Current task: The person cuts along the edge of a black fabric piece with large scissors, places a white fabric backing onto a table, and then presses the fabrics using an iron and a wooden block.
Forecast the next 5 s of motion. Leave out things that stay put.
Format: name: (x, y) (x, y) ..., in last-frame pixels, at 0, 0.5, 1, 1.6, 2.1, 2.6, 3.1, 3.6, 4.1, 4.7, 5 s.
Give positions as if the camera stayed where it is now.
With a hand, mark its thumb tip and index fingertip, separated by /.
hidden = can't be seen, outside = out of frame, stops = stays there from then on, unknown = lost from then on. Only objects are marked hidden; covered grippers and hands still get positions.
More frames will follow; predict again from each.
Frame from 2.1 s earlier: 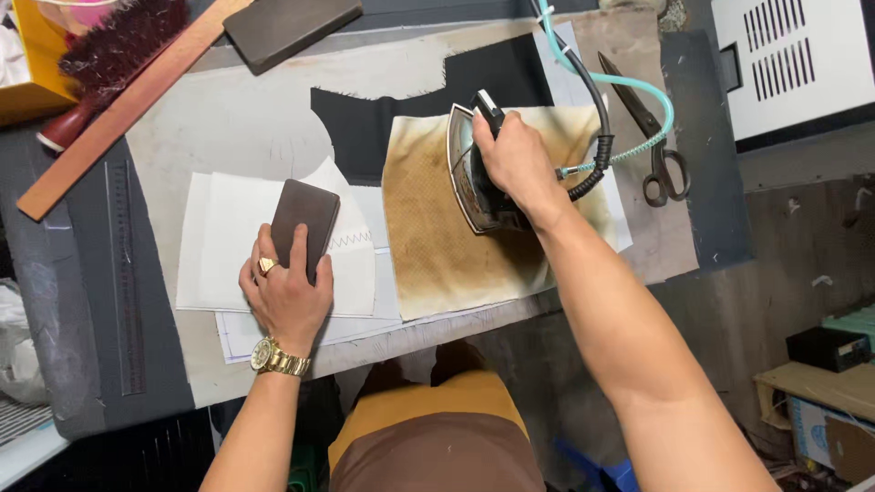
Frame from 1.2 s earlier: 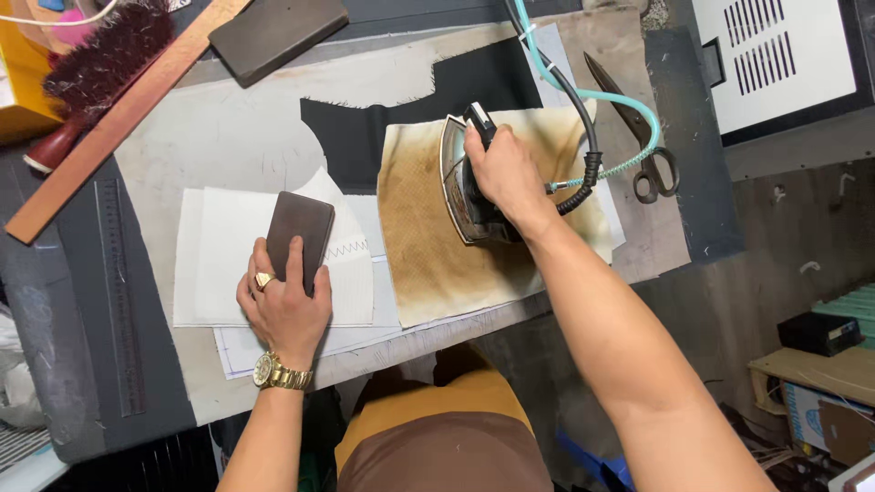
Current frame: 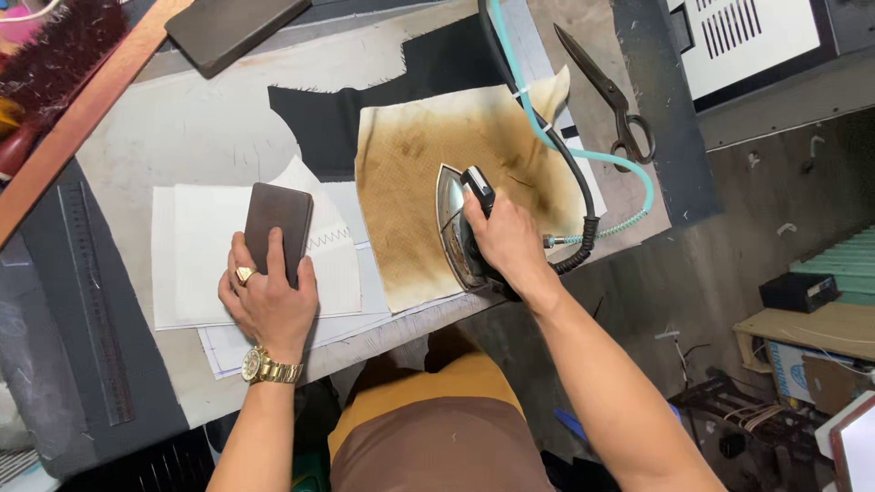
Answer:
steam iron: (473, 235) (464, 217) (448, 170) (478, 227) (457, 178) (455, 200) (455, 173) (475, 217) (603, 153) (604, 215) (516, 288)
dark wooden block: (278, 238) (277, 237) (278, 236) (277, 237) (278, 237) (278, 236) (279, 234) (270, 237) (449, 172) (460, 185) (460, 185)
dark wooden block: (235, 25) (235, 25) (235, 25) (235, 25) (235, 25) (235, 25) (235, 25) (235, 25) (235, 25) (257, 11) (290, 157)
left hand: (305, 259)/(278, 232) (305, 259)/(278, 232) (305, 259)/(279, 233) (305, 259)/(278, 233) (305, 258)/(279, 233) (306, 259)/(279, 232) (306, 258)/(280, 232) (307, 252)/(268, 221) (479, 183)/(450, 156) (271, 42)/outside (286, 201)/(277, 155)
right hand: (466, 192)/(488, 212) (460, 172)/(486, 187) (437, 117)/(464, 133) (472, 184)/(490, 207) (452, 128)/(472, 149) (446, 154)/(468, 177) (446, 122)/(467, 144) (461, 175)/(480, 194) (600, 118)/(606, 140) (612, 198)/(614, 203) (527, 275)/(534, 276)

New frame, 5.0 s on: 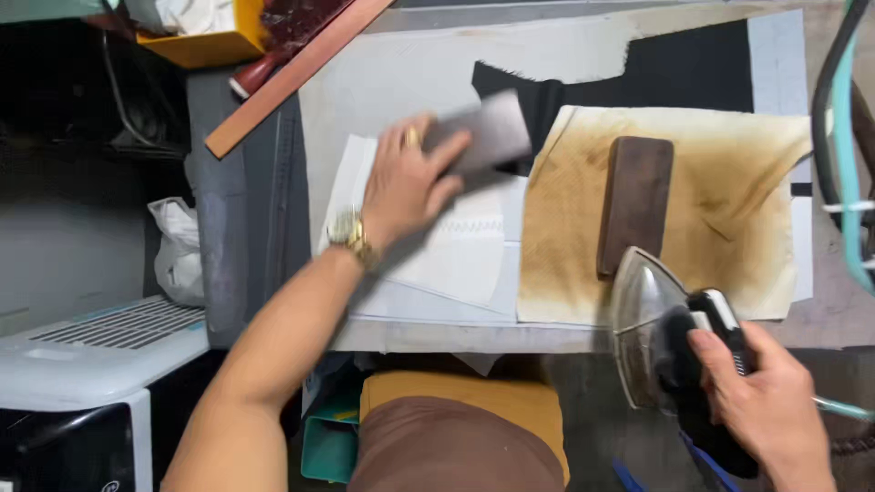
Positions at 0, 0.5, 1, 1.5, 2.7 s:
steam iron: (673, 348) (395, 292) (336, 276) (347, 298) (462, 326)
dark wooden block: (472, 137) (321, 184) (237, 212) (294, 211) (358, 252)
left hand: (457, 180)/(466, 133) (320, 226)/(301, 190) (240, 251)/(207, 217) (289, 247)/(275, 210) (352, 285)/(350, 252)
right hand: (694, 341)/(700, 343) (359, 300)/(402, 305) (295, 287)/(342, 281) (301, 321)/(345, 317) (421, 367)/(466, 355)

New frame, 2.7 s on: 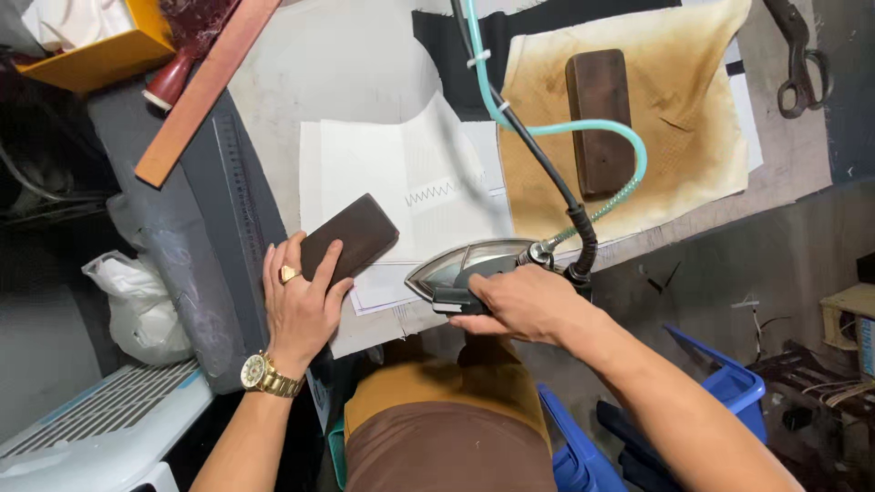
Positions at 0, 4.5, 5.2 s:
left hand: (354, 275)/(341, 241) (310, 277)/(295, 233) unknown
right hand: (457, 328)/(493, 304) (322, 228)/(310, 204) unknown

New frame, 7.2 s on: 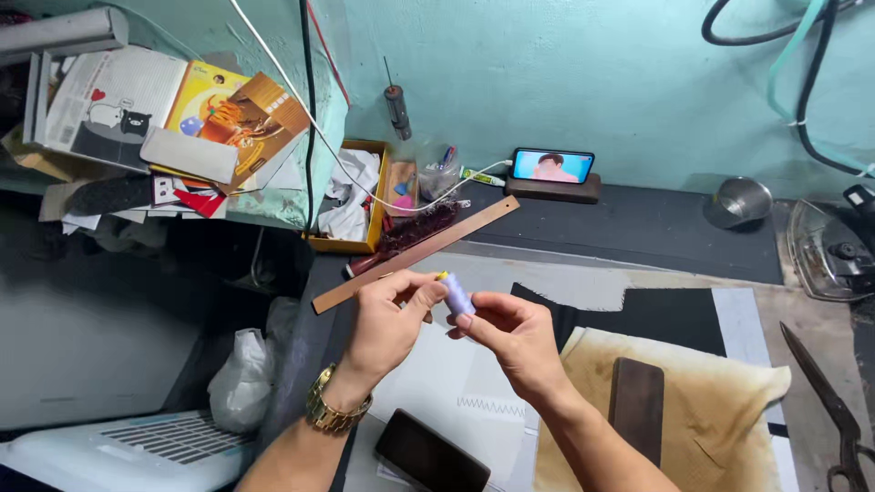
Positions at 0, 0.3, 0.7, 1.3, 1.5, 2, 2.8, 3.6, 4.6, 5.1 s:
lavender thread spool: (457, 297) (450, 281) (441, 182) (385, 42) (378, 39) (378, 47) (390, 85) (390, 85) hidden hidden
left hand: (447, 279)/(444, 280) (429, 261)/(432, 275) (408, 223)/(415, 241) (381, 112)/(388, 118) (377, 114)/(384, 120) (382, 113)/(389, 119) (372, 270)/(380, 275) (271, 398)/(272, 396) (304, 390)/(300, 397) (324, 380)/(335, 379)
right hand: (455, 318)/(462, 302) (438, 305)/(442, 269) (429, 202)/(438, 164) (377, 65)/(374, 38) (368, 62)/(372, 38) (368, 69)/(370, 46) (376, 260)/(362, 249) (376, 356)/(355, 317) (377, 385)/(382, 335) (370, 402)/(378, 349)

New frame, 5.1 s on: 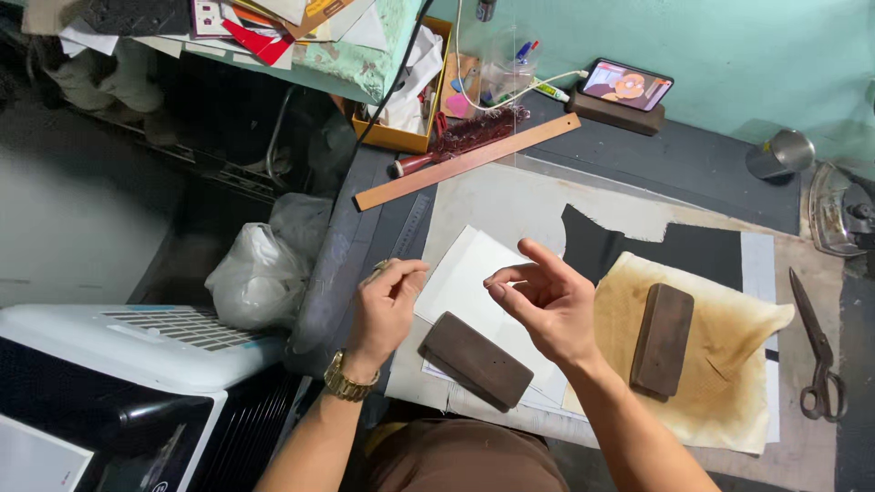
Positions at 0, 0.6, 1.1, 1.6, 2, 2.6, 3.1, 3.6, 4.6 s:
sewing needle with thread: (489, 283) (474, 291) (485, 311) (498, 335) (521, 351) (534, 353) (536, 352) (442, 258) (444, 280)
left hand: (420, 270)/(430, 270) (401, 268)/(406, 278) (455, 306)/(462, 318) (486, 349)/(486, 343) (518, 371)/(516, 357) (530, 373)/(529, 360) (534, 367)/(533, 351) (433, 263)/(433, 266) (451, 273)/(453, 287)
right hand: (492, 293)/(515, 237) (481, 302)/(506, 251) (473, 324)/(503, 273) (514, 342)/(549, 290) (533, 350)/(561, 302) (542, 349)/(569, 305) (548, 350)/(574, 300) (574, 315)/(584, 290) (793, 320)/(814, 323)

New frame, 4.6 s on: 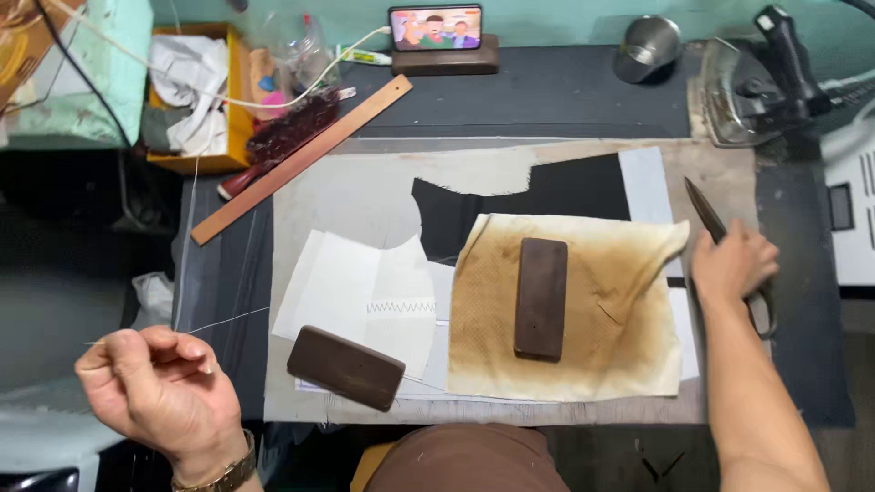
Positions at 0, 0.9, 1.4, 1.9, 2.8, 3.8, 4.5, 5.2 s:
large black scissors: (731, 257) (444, 105) (290, 56) (515, 129) (528, 123) stops
sewing needle with thread: (109, 342) hidden hidden hidden outside (213, 349) (220, 361) (231, 383)
right hand: (703, 231)/(728, 227) (424, 94)/(440, 110) (215, 44)/(235, 36) (461, 130)/(461, 113) (489, 297)/(496, 290) (274, 419)/(279, 389) (301, 404)/(309, 358) (277, 399)/(263, 388)

